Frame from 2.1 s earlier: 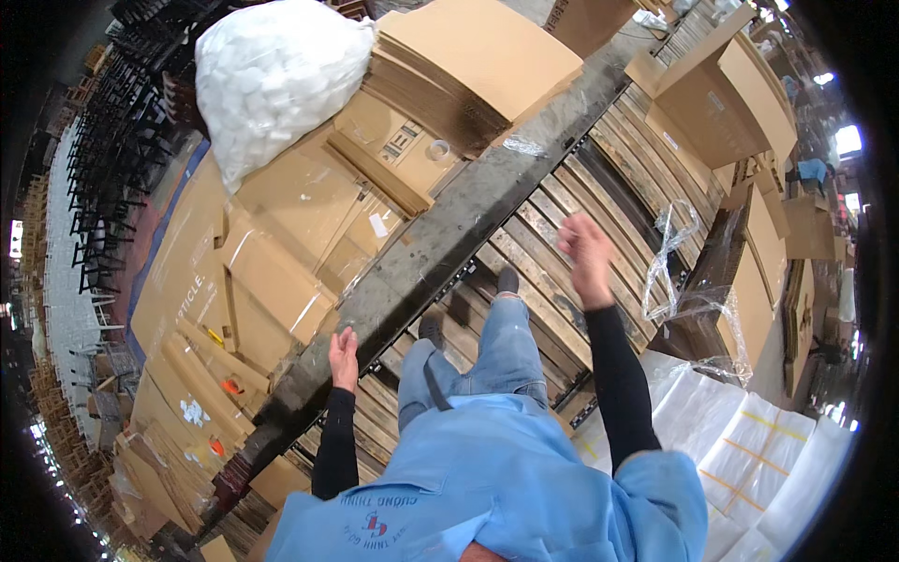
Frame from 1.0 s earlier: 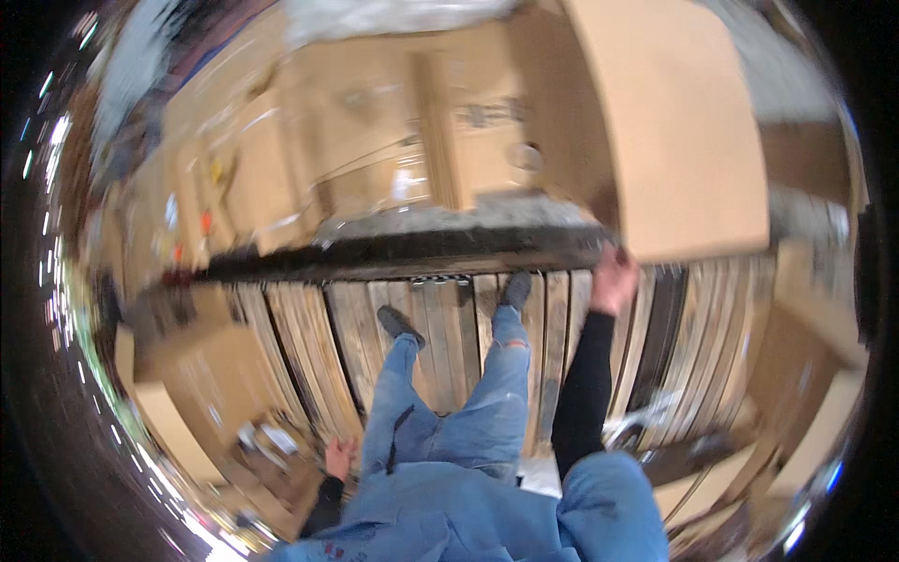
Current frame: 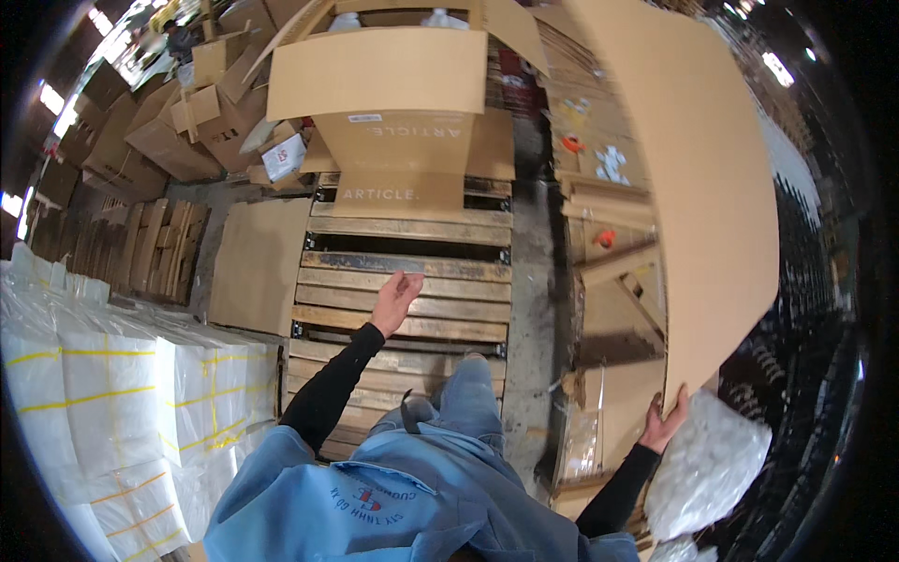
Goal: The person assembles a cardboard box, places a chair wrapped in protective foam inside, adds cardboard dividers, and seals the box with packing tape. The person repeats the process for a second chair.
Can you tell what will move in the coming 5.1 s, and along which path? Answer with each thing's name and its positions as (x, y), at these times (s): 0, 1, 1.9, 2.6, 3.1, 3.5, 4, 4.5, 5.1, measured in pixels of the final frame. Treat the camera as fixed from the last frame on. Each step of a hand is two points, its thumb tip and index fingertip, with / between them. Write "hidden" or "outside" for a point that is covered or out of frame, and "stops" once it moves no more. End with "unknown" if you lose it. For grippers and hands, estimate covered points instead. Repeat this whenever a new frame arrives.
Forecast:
flat cardboard sheet: (695, 183) (381, 11) (387, 26) (389, 13) (404, 23) (400, 16) (394, 29) (391, 36) (398, 51)
left hand: (415, 286)/(413, 279) (323, 37)/(314, 34) (371, 47)/(372, 40) (341, 56)/(340, 47) (388, 35)/(389, 24) outside (365, 1)/outside outside (351, 12)/(344, 14)
right hand: (669, 391)/(677, 379) (490, 42)/(497, 45) (450, 33)/(459, 25) (441, 25)/(450, 12) (448, 38)/(459, 26) (456, 31)/(463, 24) (474, 26)/(479, 24) outside (428, 0)/outside

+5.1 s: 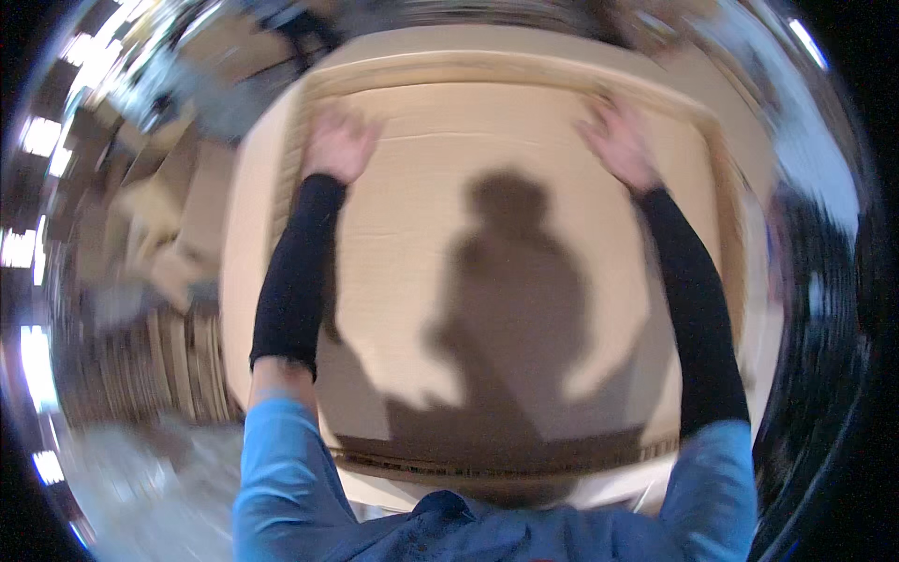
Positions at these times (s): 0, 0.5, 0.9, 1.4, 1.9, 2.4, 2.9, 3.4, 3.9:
flat cardboard sheet: (506, 260) (547, 227) hidden hidden hidden (507, 207) stops
large cardboard box: (499, 274) (499, 274) (499, 274) (499, 274) (516, 238) (511, 239) (476, 227) (500, 217) (499, 285)
orange tape dispenser with tape roll: hidden (700, 318) (700, 318) (700, 318) (673, 342) (768, 385) (687, 379) (683, 363) (702, 334)
left hand: (371, 134)/(351, 129) (525, 301)/(510, 249) (620, 376)/(636, 329) (666, 374)/(679, 329) (676, 427)/(674, 390) (370, 448)/(324, 458) (182, 368)/(201, 340) (297, 401)/(306, 383) (264, 392)/(280, 377)
right hand: (572, 122)/(583, 101) (660, 332)/(654, 272) (697, 422)/(699, 423) (690, 314)/(677, 320) (672, 337)/(667, 333) (757, 360)/(756, 349) (675, 365)/(673, 339) (673, 356)/(665, 334) (691, 338)/(683, 315)

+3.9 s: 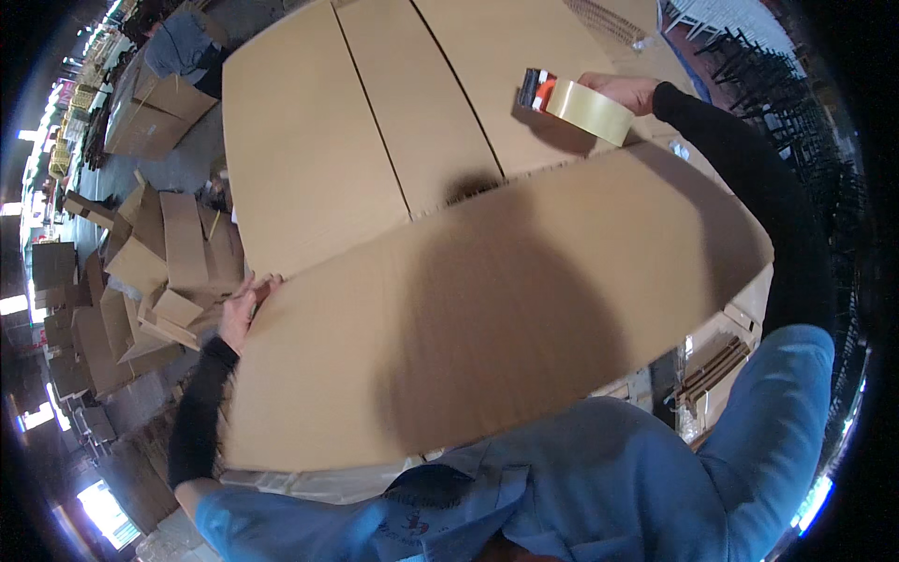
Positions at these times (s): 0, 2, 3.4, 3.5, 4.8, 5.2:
large cardboard box: (435, 190) (373, 106) (396, 120) (394, 118) (406, 101) (407, 101)
orange tape dispenser with tape roll: (573, 105) (428, 22) (432, 51) (432, 51) (432, 51) (435, 35)
left hand: (257, 313)/(268, 298) (162, 56)/(177, 51) (221, 126)/(208, 122) (244, 101)/(232, 96) outside (328, 0)/(326, 1)
right hand: (568, 114)/(560, 109) (419, 29)/(418, 23) outside outside outside (467, 45)/(461, 29)

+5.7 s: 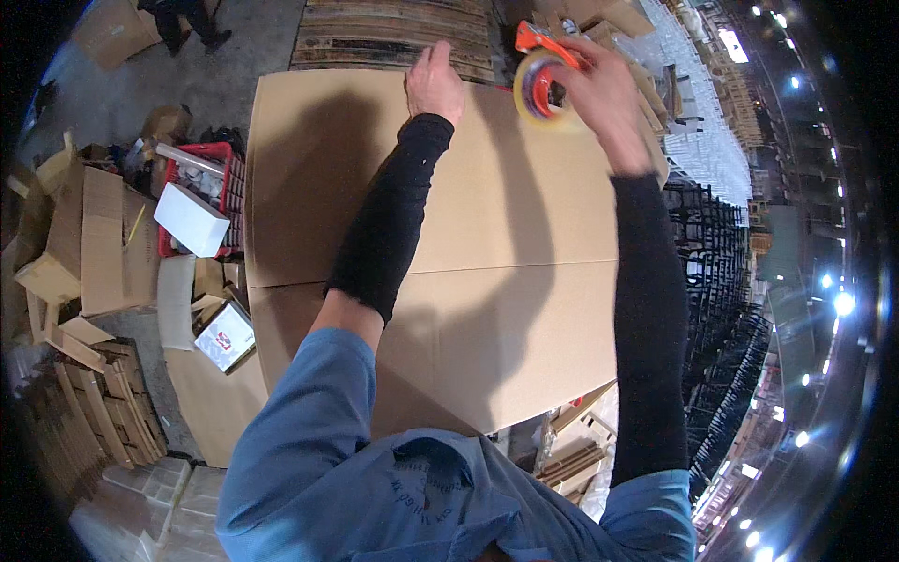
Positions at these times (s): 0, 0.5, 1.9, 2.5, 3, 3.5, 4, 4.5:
orange tape dispenser with tape roll: (548, 77) (532, 208) (183, 249) (221, 216) (693, 264) (681, 246) (656, 236) (633, 238)
left hand: (449, 64)/(451, 47) (496, 108)/(490, 87) (471, 231)/(431, 196) (450, 217)/(415, 194) (547, 288)/(499, 233) (587, 267)/(565, 237) (595, 271)/(576, 238) (611, 277)/(596, 243)
right hand: (559, 75)/(562, 48) (514, 180)/(519, 175) (182, 260)/(185, 243) (231, 236)/(233, 230) (682, 247)/(670, 239) (664, 243)/(662, 235) (641, 241)/(640, 229) (627, 245)/(620, 237)

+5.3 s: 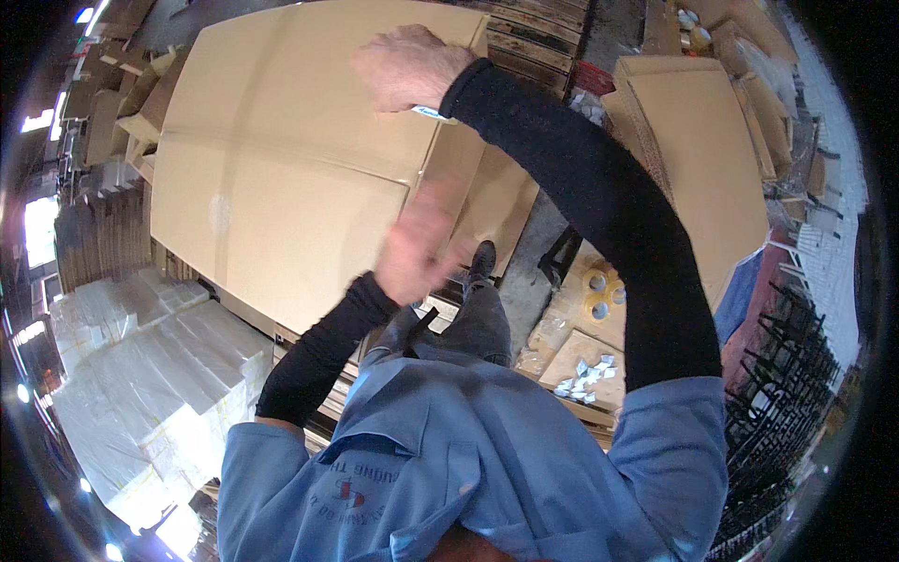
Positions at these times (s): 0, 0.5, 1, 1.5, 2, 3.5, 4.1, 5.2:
orange tape dispenser with tape roll: (426, 108) (566, 124) (448, 126) (465, 143) (385, 239) (461, 279) (504, 306) (427, 125)
left hand: (467, 251)/(455, 200) (334, 91)/(301, 84) (381, 144)/(327, 103) (440, 171)/(449, 146) (313, 263)/(315, 231) (410, 314)/(414, 282) (414, 196)/(440, 183) (497, 2)/outside
right hand: (394, 91)/(393, 78) (584, 125)/(569, 93) (425, 116)/(421, 100) (477, 161)/(476, 155) (403, 256)/(380, 218) (466, 303)/(467, 294) (500, 329)/(522, 299) (409, 160)/(437, 120)

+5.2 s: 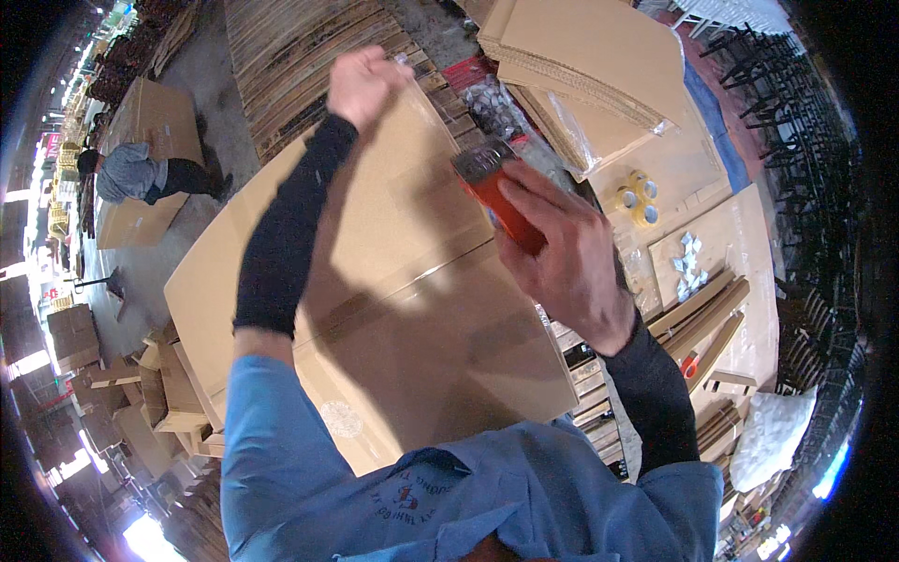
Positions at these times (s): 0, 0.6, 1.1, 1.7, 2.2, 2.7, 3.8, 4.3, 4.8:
orange tape dispenser with tape roll: (499, 194) (450, 148) (478, 199) (587, 435) (588, 430) (613, 387) (599, 411) (634, 376) (626, 133)
left hand: (404, 69)/(400, 61) (403, 66)/(374, 44) (390, 57)/(358, 50) (352, 37)/(320, 27) (522, 348)/(543, 333) (519, 370)/(533, 350) (540, 388)/(542, 367) (586, 387)/(573, 377) (319, 401)/(306, 403)
right hand: (511, 232)/(505, 183) (458, 172)/(448, 144) (491, 228)/(476, 203) (587, 463)/(595, 441) (591, 448)/(591, 428) (608, 376)/(605, 366) (603, 398)/(602, 392) (640, 362)/(643, 350) (650, 137)/(634, 105)

